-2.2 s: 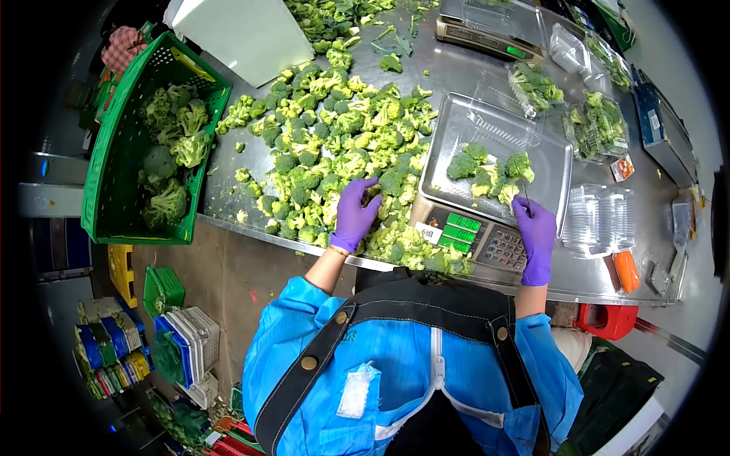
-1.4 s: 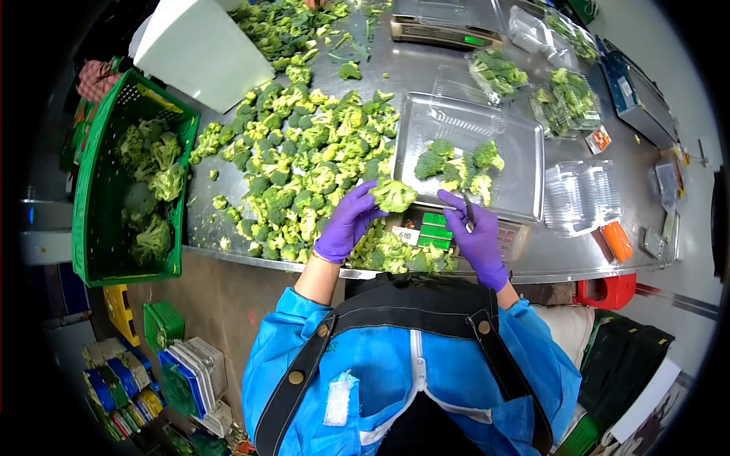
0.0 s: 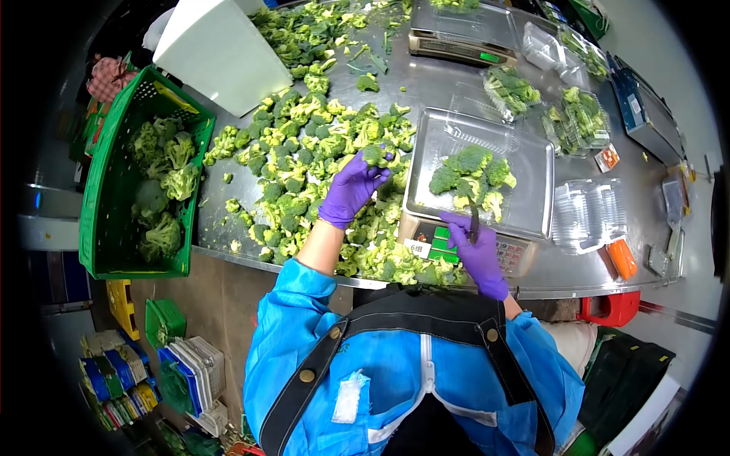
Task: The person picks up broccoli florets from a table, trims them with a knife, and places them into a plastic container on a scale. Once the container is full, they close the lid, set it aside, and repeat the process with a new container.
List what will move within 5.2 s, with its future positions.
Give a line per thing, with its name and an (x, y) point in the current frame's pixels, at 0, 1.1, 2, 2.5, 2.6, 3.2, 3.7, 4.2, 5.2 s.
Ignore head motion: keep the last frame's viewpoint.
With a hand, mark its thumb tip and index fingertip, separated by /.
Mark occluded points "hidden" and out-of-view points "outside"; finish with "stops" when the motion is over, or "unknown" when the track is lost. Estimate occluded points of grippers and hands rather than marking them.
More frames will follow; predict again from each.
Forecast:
curved knife: (474, 222) (537, 226) (528, 223) (519, 220) (514, 220) (504, 218) (457, 223) (472, 232) (521, 227)
small broccoli floret: (373, 155) (447, 154) (447, 154) (447, 154) (447, 154) (447, 154) (447, 154) (447, 154) (419, 184)
broad broccoli floret: hidden hidden hidden hidden hidden (340, 159) (416, 222) (419, 231) (482, 224)
left hand: (363, 161)/(379, 147) (444, 178)/(435, 138) (322, 170)/(316, 160) (340, 159)/(338, 153) (339, 162)/(333, 153) (324, 160)/(338, 151) (403, 219)/(410, 200) (406, 241)/(418, 201) (415, 193)/(419, 166)
right hand: (450, 228)/(445, 216) (507, 215)/(500, 205) (496, 217)/(489, 206) (487, 218)/(481, 209) (484, 218)/(477, 209) (473, 221)/(466, 213) (434, 244)/(428, 217) (435, 253)/(439, 216) (495, 232)/(487, 208)

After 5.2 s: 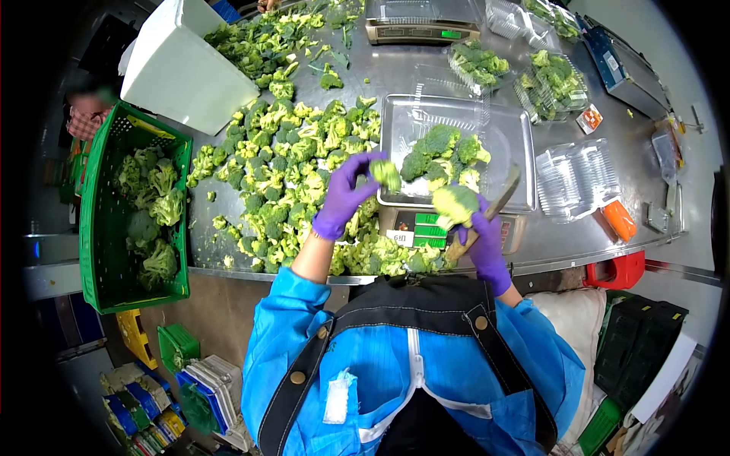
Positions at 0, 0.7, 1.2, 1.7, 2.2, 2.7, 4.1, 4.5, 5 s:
curved knife: (497, 203) (443, 197) (403, 244) (391, 243) hidden hidden (405, 247) (433, 243) (466, 199)
broad broccoli floret: (455, 205) (392, 209) (387, 216) (389, 227) (394, 229) (391, 226) (396, 228) (405, 232) (427, 178)
left hand: (381, 184)/(382, 156) (397, 232)/(397, 198) (373, 228)/(383, 202) (380, 235)/(393, 209) (388, 250)/(403, 212) (385, 239)/(396, 203) (402, 242)/(404, 212) (398, 246)/(410, 220) (422, 198)/(408, 153)
right hand: (469, 212)/(460, 188) (439, 211)/(417, 218) (408, 253)/(416, 196) (402, 256)/(414, 197) (398, 253)/(417, 193) (400, 241)/(413, 192) (406, 251)/(401, 230) (419, 244)/(415, 230) (461, 200)/(464, 181)

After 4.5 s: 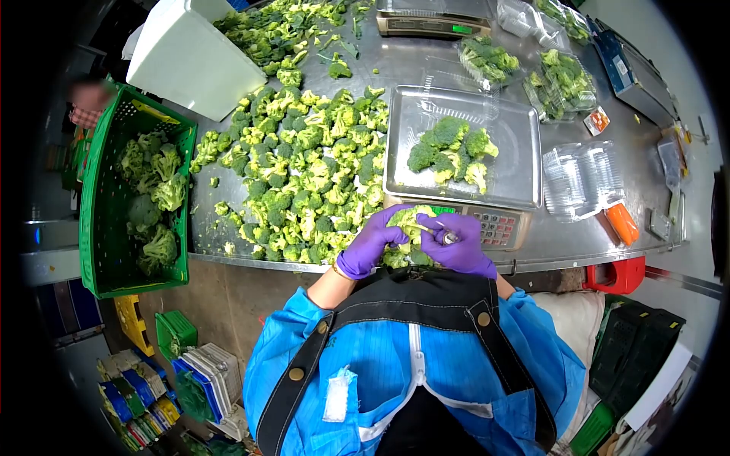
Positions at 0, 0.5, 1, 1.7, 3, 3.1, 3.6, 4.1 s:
curved knife: (439, 234) (473, 192) (474, 178) (526, 174) (536, 182) (535, 182) stops
broad broccoli floret: (411, 222) (435, 169) (435, 165) (425, 161) stops
round broccoli floret: hidden hidden hidden (324, 160) (455, 154) stops
left hand: (403, 235)/(416, 211) (429, 189)/(416, 143) (423, 170)/(421, 149) (326, 167)/(318, 146) (436, 157)/(432, 123) (431, 156)/(426, 123) (389, 142)/(383, 122) (352, 152)/(343, 133)
right hand: (425, 235)/(421, 220) (468, 192)/(472, 174) (466, 182)/(471, 163) (500, 177)/(503, 165) (510, 179)/(510, 168) (508, 180)/(507, 168) (508, 180)/(507, 168) (503, 177)/(502, 167)

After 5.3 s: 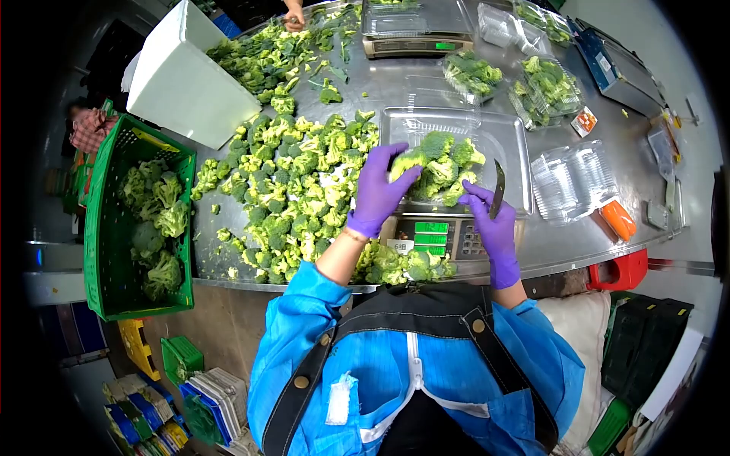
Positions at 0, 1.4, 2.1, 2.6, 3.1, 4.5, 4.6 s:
curved knife: (497, 194) (515, 187) (420, 137) (508, 168) (504, 169) hidden hidden
medium broccoli floret: (406, 168) (412, 154) (422, 139) (485, 166) (482, 167) (467, 154) (467, 154)
pale-stemmed broccoli floret: hidden hidden (338, 177) (348, 174) (351, 176) (410, 202) (422, 186)
left hand: (417, 171)/(404, 147) (352, 168)/(340, 158) (325, 179)/(323, 168) (336, 179)/(333, 165) (338, 180)/(337, 165) (402, 211)/(406, 181) (401, 205)/(405, 182)
right hand: (470, 198)/(467, 185) (488, 191)/(486, 180) (420, 158)/(429, 112) (478, 180)/(501, 140) (477, 182)/(497, 145) (412, 219)/(414, 177) (428, 202)/(433, 165)

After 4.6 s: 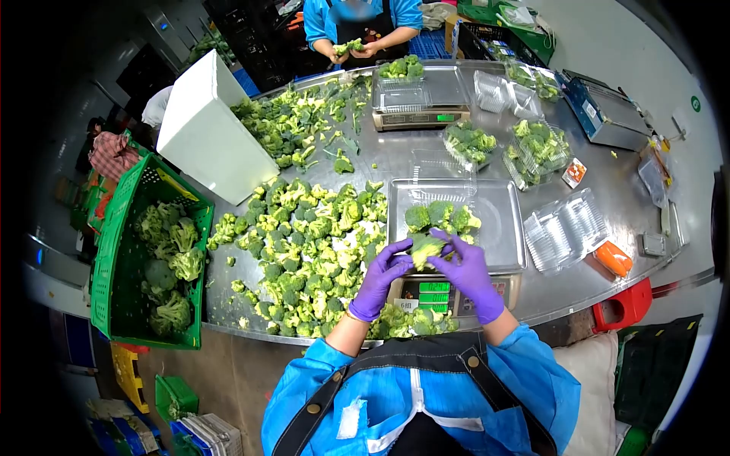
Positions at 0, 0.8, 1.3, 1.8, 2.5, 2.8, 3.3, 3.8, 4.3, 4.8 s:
curved knife: hidden hidden hidden hidden (504, 229) (522, 232) (509, 223) (479, 235) (403, 269) (414, 272)
pale-stemmed broccoli floret: (425, 249) (442, 238) (442, 238) (442, 238) hidden hidden hidden hidden hidden hidden
large branching broccoli floret: hidden hidden hidden hidden hidden hidden hidden (293, 218) (373, 288) (383, 291)
left hand: (408, 265)/(410, 246) (434, 252)/(422, 208) (434, 254)/(420, 209) (433, 254)/(417, 208) (364, 220)/(347, 199) (285, 222)/(277, 214) (279, 200)/(268, 190) (290, 238)/(285, 229) (356, 300)/(369, 277) (372, 307)/(384, 283)
right hand: (430, 262)/(434, 230) (468, 251)/(480, 227) (468, 245)/(479, 225) (468, 242)/(475, 214) (488, 240)/(497, 212) (504, 240)/(511, 221) (489, 232)/(493, 217) (448, 247)/(446, 233) (386, 304)/(384, 261) (395, 303)/(390, 275)

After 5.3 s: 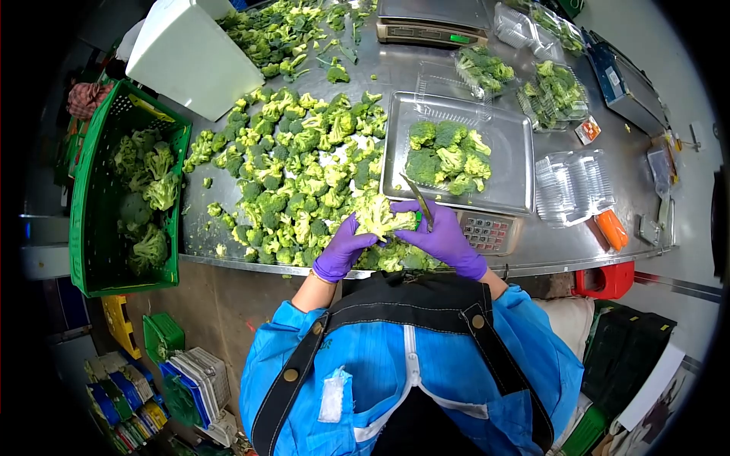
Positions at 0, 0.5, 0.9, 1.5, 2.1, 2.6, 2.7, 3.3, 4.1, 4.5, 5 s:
curved knife: (420, 202) (454, 203) (471, 193) (397, 216) (382, 221) (379, 220) (379, 221) (390, 213) (482, 191) (464, 141) (531, 178)
large branching broccoli floret: (383, 217) (392, 211) (404, 211) (378, 193) (376, 202) (379, 206) (380, 206) (384, 204) (380, 224) (385, 221) (385, 217)
broccoli floret half: hidden hidden hidden hidden hidden hidden hidden hidden (439, 199) (438, 158) (445, 155)
left hand: (374, 237)/(381, 206) (396, 234)/(391, 200) (400, 233)/(403, 198) (384, 224)/(383, 192) (386, 234)/(375, 194) (381, 232)/(379, 207) (385, 238)/(385, 213) (387, 235)/(380, 221) (386, 248)/(397, 214) (392, 245)/(399, 210) (394, 242)/(398, 210)
right hand: (400, 235)/(399, 211) (424, 236)/(425, 215) (437, 225)/(436, 195) (405, 227)/(410, 230) (391, 237)/(403, 232) (389, 236)/(404, 233) (388, 236)/(399, 229) (397, 223)/(407, 233) (444, 207)/(450, 193) (449, 157)/(456, 144) (501, 181)/(498, 170)

